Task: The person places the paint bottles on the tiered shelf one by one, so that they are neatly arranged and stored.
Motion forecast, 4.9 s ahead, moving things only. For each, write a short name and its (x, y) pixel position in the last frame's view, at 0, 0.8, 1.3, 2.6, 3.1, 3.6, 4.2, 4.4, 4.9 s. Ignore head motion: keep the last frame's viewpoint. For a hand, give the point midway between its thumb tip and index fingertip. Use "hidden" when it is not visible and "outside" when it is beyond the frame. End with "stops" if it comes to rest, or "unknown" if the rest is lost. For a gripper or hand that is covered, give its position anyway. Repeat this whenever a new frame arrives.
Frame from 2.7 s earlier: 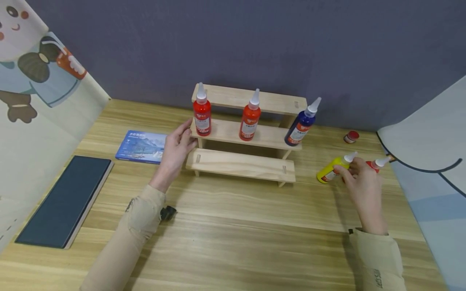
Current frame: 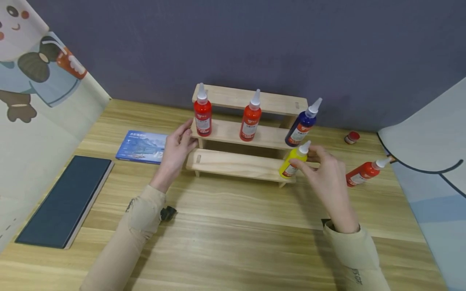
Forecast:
right hand: (300, 156) (312, 153) (330, 150) (386, 157) (406, 158) (400, 159) (380, 166) (378, 168) (375, 168)

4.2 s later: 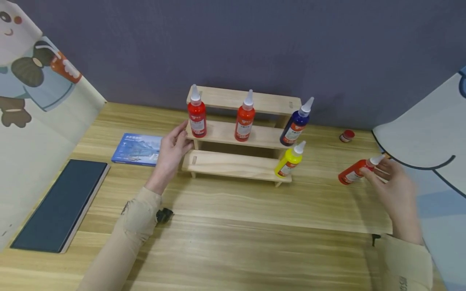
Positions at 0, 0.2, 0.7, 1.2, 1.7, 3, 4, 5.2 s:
red paint bottle: (357, 171) (356, 171) (356, 171) (356, 171) (355, 171) (353, 171) (331, 177) (283, 180)
right hand: (374, 164) (372, 165) (369, 166) (370, 167) (370, 166) (369, 165) (348, 174) (293, 176)

